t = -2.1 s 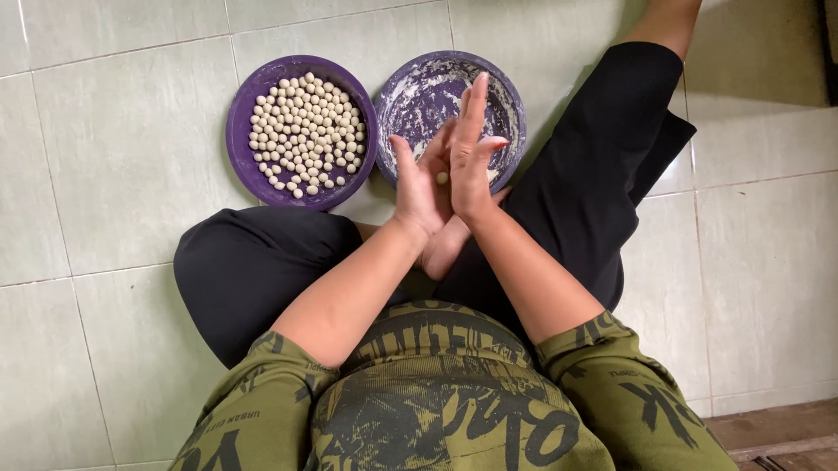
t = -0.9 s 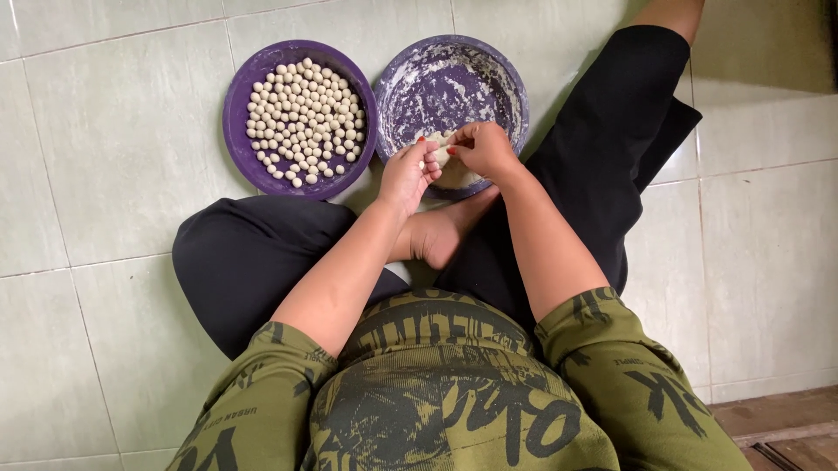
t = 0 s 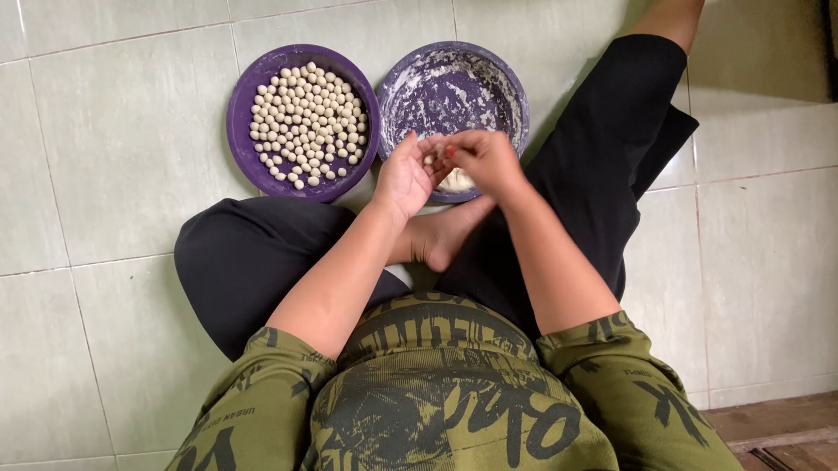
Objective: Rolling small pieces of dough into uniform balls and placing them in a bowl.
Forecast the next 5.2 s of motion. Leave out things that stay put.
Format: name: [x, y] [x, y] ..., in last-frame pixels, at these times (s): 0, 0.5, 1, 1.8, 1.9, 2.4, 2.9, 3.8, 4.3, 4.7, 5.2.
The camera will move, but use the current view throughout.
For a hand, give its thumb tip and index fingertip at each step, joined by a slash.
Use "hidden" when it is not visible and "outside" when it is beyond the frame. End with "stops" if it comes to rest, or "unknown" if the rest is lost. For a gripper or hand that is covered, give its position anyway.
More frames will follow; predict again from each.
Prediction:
small dough ball: [428, 160] [426, 169] [416, 172] hidden hidden hidden hidden hidden hidden hidden [329, 167]
left hand: [413, 130]/[440, 138] [404, 120]/[436, 126] [389, 123]/[434, 112] [386, 128]/[439, 105] [391, 130]/[426, 117] [398, 127]/[426, 107] [402, 132]/[415, 107] [384, 130]/[410, 91] [379, 123]/[406, 90] [414, 134]/[432, 140] [320, 139]/[334, 139]
right hand: [446, 150]/[440, 144] [423, 159]/[421, 154] [451, 133]/[432, 135] [463, 170]/[444, 99] [469, 146]/[452, 84] [492, 128]/[483, 72] [498, 144]/[476, 79] [477, 159]/[462, 93] [468, 153]/[452, 92] [418, 162]/[396, 112] [458, 161]/[459, 157]

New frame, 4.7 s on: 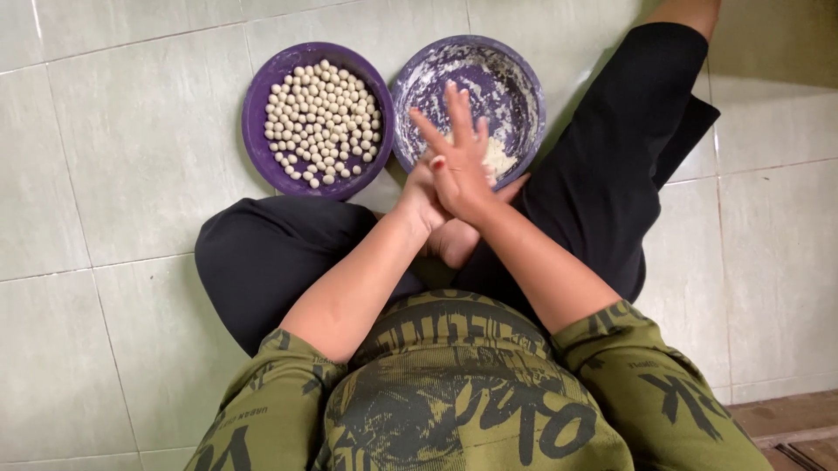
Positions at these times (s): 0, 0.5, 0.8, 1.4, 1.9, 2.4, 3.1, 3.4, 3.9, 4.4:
large lump of dough: [492, 158] [492, 158] [492, 158] [444, 169] [453, 165] [472, 155] [463, 169] [456, 180] stops
left hand: [428, 134]/[446, 139] [333, 140]/[347, 140] [348, 151]/[346, 140] [364, 157]/[347, 139] [456, 183]/[449, 150] [467, 161]/[466, 154] [428, 121]/[481, 117] [432, 126]/[454, 107] [431, 148]/[447, 113] [426, 143]/[442, 99]
right hand: [436, 163]/[413, 112] [473, 159]/[474, 156] [486, 139]/[484, 148] [477, 153]/[471, 141] [467, 161]/[466, 151] [479, 154]/[476, 154] [448, 181]/[449, 167] [473, 163]/[455, 143] [492, 175]/[467, 102] [506, 165]/[490, 90]

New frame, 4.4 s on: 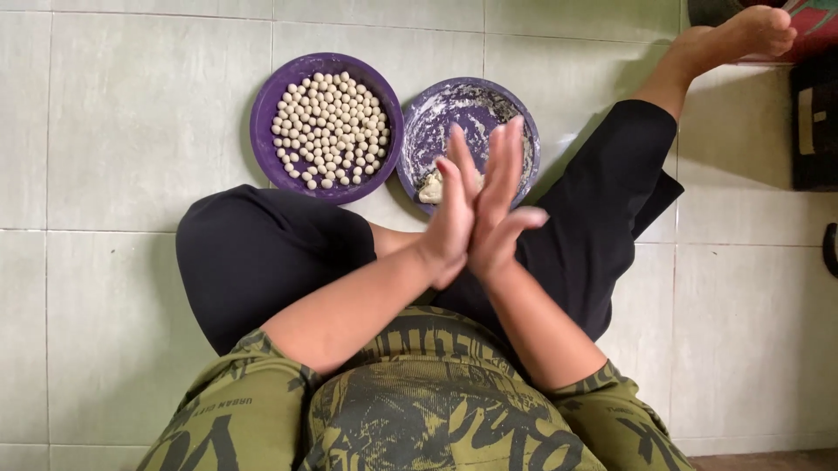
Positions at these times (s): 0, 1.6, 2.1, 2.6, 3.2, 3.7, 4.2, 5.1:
left hand: [440, 161]/[462, 126] [429, 175]/[441, 143] [431, 170]/[438, 135] [437, 180]/[447, 143] [425, 161]/[445, 125] [423, 174]/[438, 145] [440, 170]/[450, 153] [289, 125]/[297, 136]
right hand: [518, 192]/[513, 125] [515, 197]/[494, 133] [515, 184]/[502, 133] [521, 176]/[511, 131] [494, 193]/[483, 147] [515, 177]/[503, 132] [484, 192]/[479, 135] [478, 180]/[482, 176]

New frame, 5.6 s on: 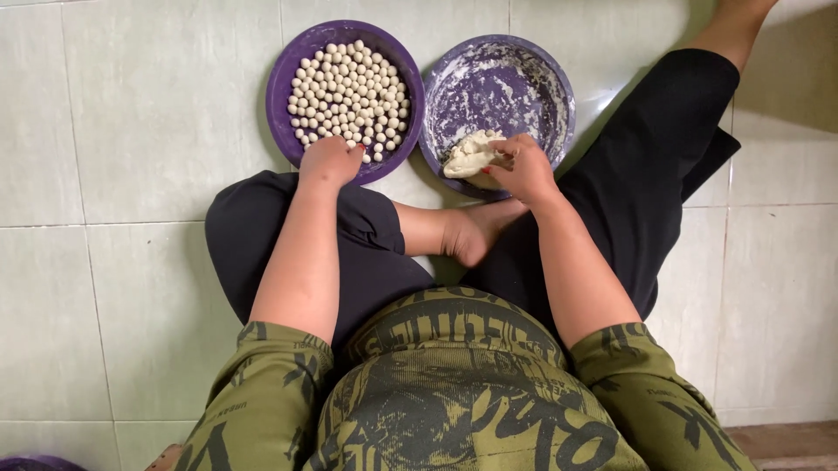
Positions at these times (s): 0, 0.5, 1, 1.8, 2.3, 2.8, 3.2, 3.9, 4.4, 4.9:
large lump of dough: [474, 157] [487, 157] [521, 162] [542, 157] [525, 153] stops
small dough ball: hidden hidden hidden [495, 148] [488, 146] [479, 155] hidden hidden hidden hidden
left hand: [359, 146]/[350, 156] [438, 164]/[435, 149] [493, 165]/[492, 143] [498, 154]/[501, 158] [496, 154]/[492, 143] [469, 107]/[503, 101] [466, 125]/[496, 118] [456, 116]/[493, 85] [465, 137]/[485, 109] [458, 128]/[477, 95]
right hand: [487, 169]/[491, 148] [485, 168]/[490, 155] [494, 154]/[496, 148] [497, 151]/[500, 146] [538, 121]/[538, 124] [477, 161]/[483, 155] [513, 173]/[475, 110] [553, 152]/[537, 92] [571, 147]/[555, 84] [564, 163]/[542, 86]

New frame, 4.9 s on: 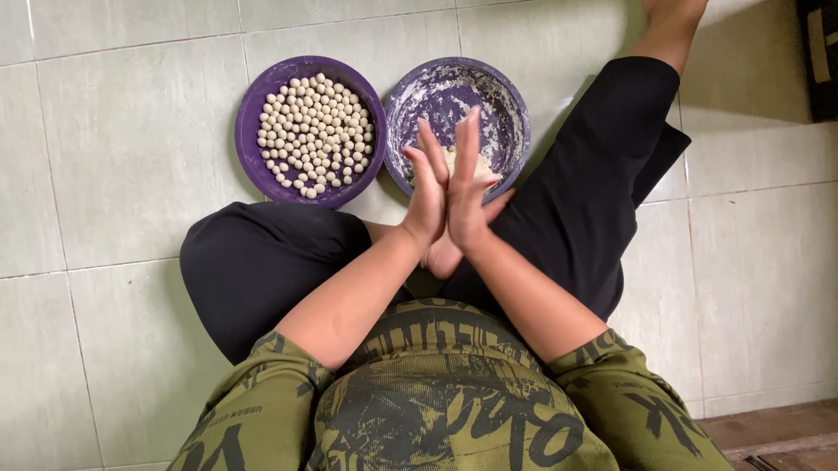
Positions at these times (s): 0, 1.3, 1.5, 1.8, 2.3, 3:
left hand: [409, 149]/[428, 117] [399, 142]/[421, 111] [418, 150]/[431, 120] [405, 147]/[429, 120] [403, 146]/[420, 118] [423, 158]/[453, 133]
right hand: [507, 172]/[481, 104] [473, 160]/[467, 115] [500, 147]/[488, 102] [488, 154]/[476, 110] stops

